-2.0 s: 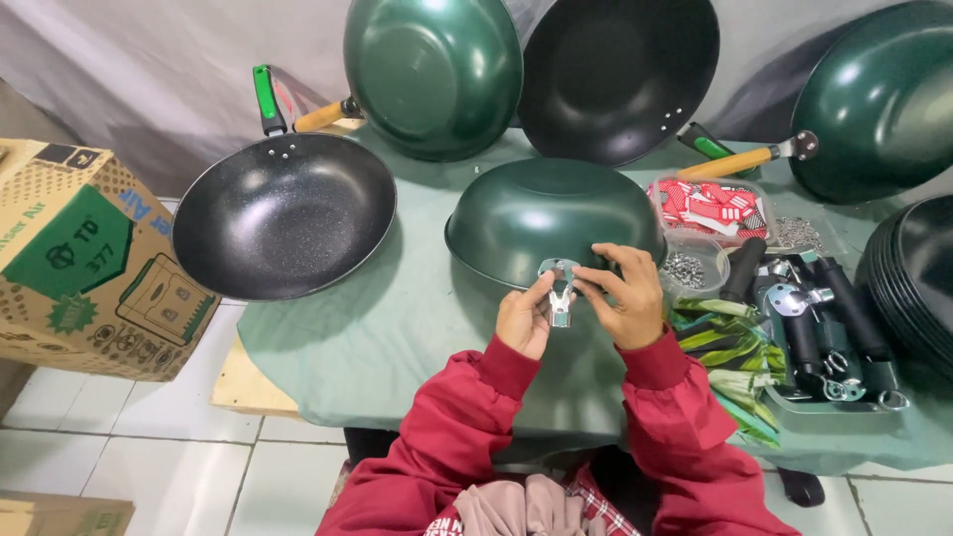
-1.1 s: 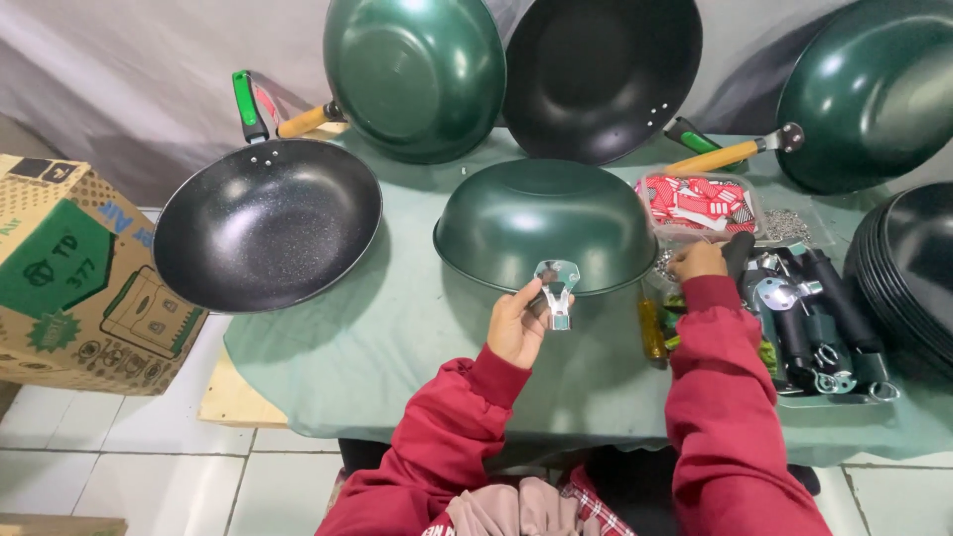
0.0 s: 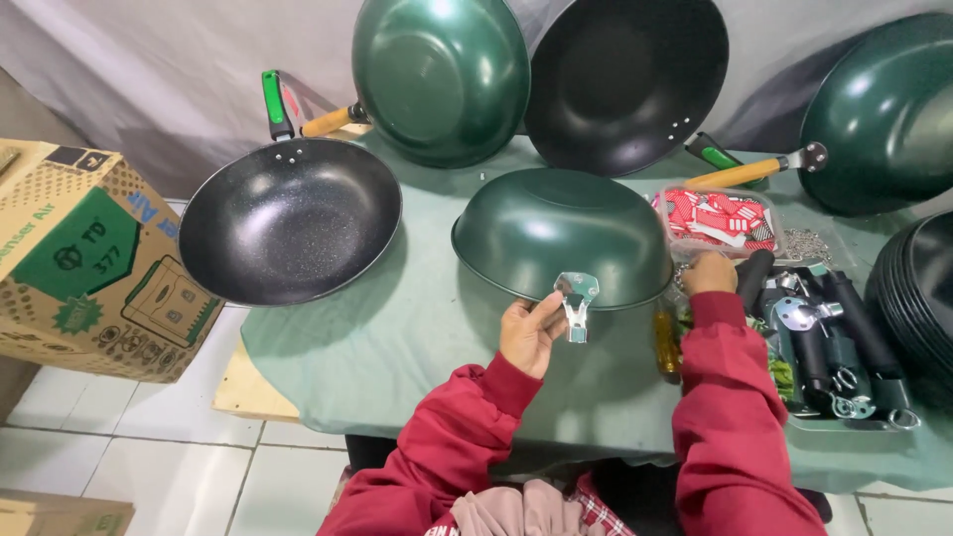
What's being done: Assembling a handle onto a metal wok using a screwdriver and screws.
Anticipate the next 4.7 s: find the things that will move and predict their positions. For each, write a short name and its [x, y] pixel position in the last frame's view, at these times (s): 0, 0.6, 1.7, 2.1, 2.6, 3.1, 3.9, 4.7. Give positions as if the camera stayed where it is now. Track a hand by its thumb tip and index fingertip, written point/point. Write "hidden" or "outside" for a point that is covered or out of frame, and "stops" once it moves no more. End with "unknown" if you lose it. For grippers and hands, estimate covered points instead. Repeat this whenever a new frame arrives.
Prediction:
left hand: [556, 294]/[550, 289] [553, 295]/[546, 293] [546, 297]/[533, 296] [542, 296]/[529, 292] stops
right hand: [693, 272]/[693, 269] [624, 330]/[625, 317] [603, 330]/[594, 315] [585, 310]/[573, 301] [626, 326]/[607, 323] [687, 274]/[689, 270] [695, 265]/[700, 268] [688, 239]/[693, 224]

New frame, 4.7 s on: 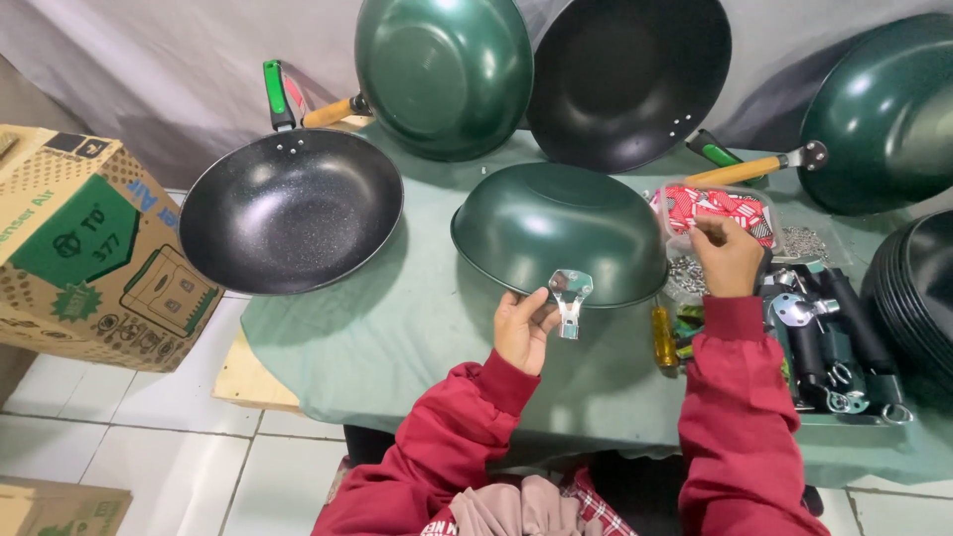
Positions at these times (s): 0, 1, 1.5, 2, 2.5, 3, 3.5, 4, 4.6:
right hand: [691, 234]/[697, 219] [547, 284]/[551, 282] [549, 288]/[557, 287] [548, 286]/[555, 282] [595, 274]/[567, 286] [594, 277]/[550, 273] [558, 284]/[550, 281] [549, 281]/[555, 277] [549, 284]/[560, 277]

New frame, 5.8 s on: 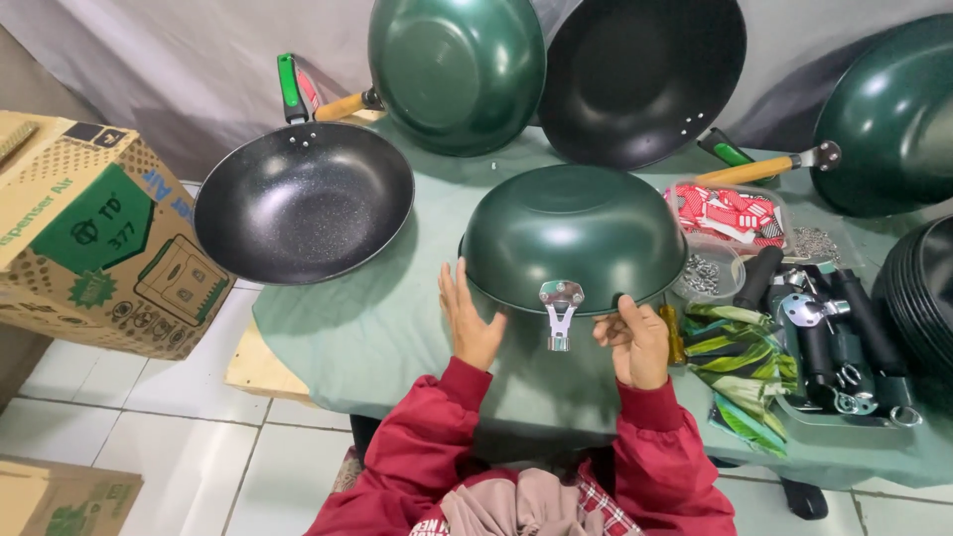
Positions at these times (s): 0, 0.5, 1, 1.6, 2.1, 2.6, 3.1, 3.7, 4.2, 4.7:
green wok with black interior: [573, 240] [603, 231] [610, 232] [578, 253] stops
silver metal handle bracket: [560, 310] [540, 284] [469, 228] [454, 226] stops
yellow-handled screwdriver: [672, 325] [672, 325] [672, 325] [672, 325] [672, 325] [688, 347] [697, 369] [645, 349] [548, 261] [556, 249]
left hand: [502, 313]/[460, 256] [483, 259]/[488, 220] [494, 271]/[493, 256] [496, 296]/[494, 296] [511, 296]/[501, 320] [670, 355]/[660, 332] [688, 365]/[679, 347] [646, 334]/[657, 306] [457, 263]/[446, 247] [484, 253]/[472, 239]
right hand: [628, 298]/[626, 322] [619, 299]/[616, 283] [635, 307]/[681, 286] [662, 311]/[687, 290] [690, 305]/[692, 294] [667, 349]/[682, 325] [690, 374]/[713, 354] [663, 345]/[664, 311] [581, 279]/[566, 254] [585, 276]/[574, 251]

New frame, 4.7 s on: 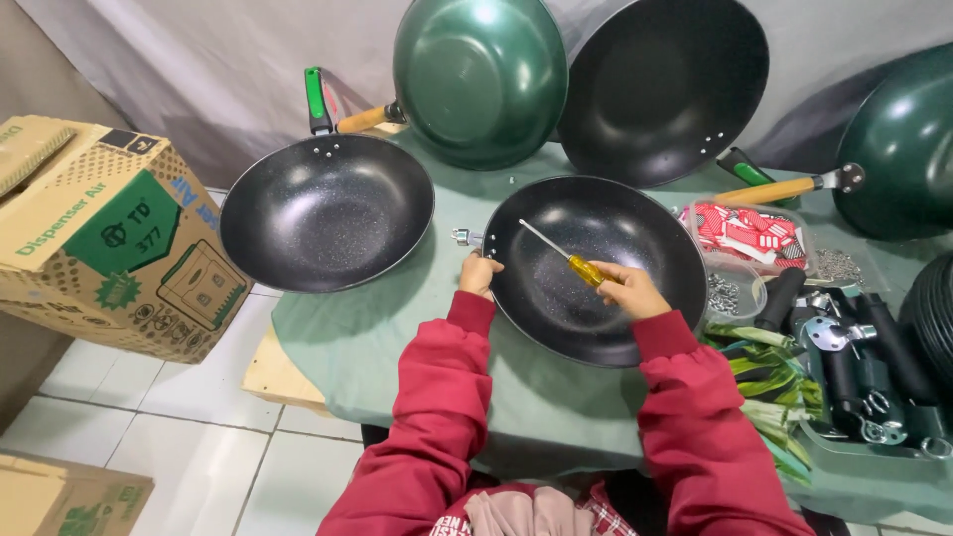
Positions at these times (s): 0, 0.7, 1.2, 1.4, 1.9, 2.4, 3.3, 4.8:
green wok with black interior: [594, 271] [600, 227] [608, 225] [606, 224] [613, 219] [604, 209] [604, 208] [600, 217]
silver metal handle bracket: [469, 237] [468, 218] [472, 217] [471, 219] [470, 218] [460, 217] stops
yellow-handled screwdriver: [578, 264] [593, 239] [587, 223] [584, 222] [587, 223] [576, 222] stops
left hand: [498, 264]/[486, 249] [503, 241]/[477, 214] [506, 243]/[488, 208] [504, 245]/[486, 209] [507, 243]/[492, 207] [494, 236]/[481, 203] [495, 235]/[485, 202] [492, 234]/[473, 198]
right hand: [600, 290]/[589, 265] [629, 232]/[638, 220] [631, 226]/[639, 214] [628, 224]/[637, 212] [634, 224]/[640, 213] [632, 234]/[633, 207] [642, 237]/[643, 217] [629, 241]/[623, 224]

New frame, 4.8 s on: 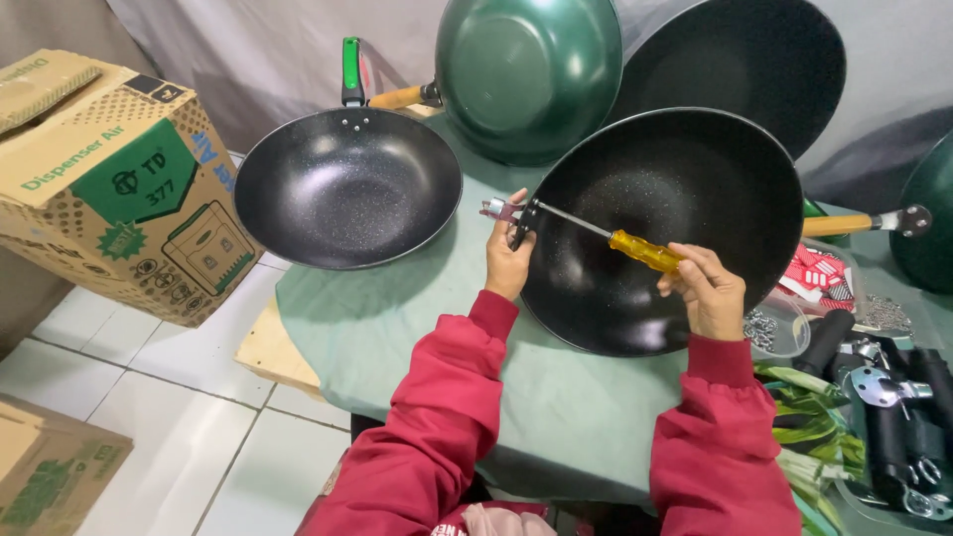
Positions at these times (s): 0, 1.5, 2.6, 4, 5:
left hand: [532, 235]/[520, 194] [542, 238]/[538, 201] [542, 238]/[541, 210] [541, 240]/[537, 201] [539, 240]/[536, 202]
right hand: [683, 262]/[678, 243] [701, 259]/[701, 237] [692, 267]/[705, 237] [681, 270]/[693, 237] [693, 269]/[701, 243]

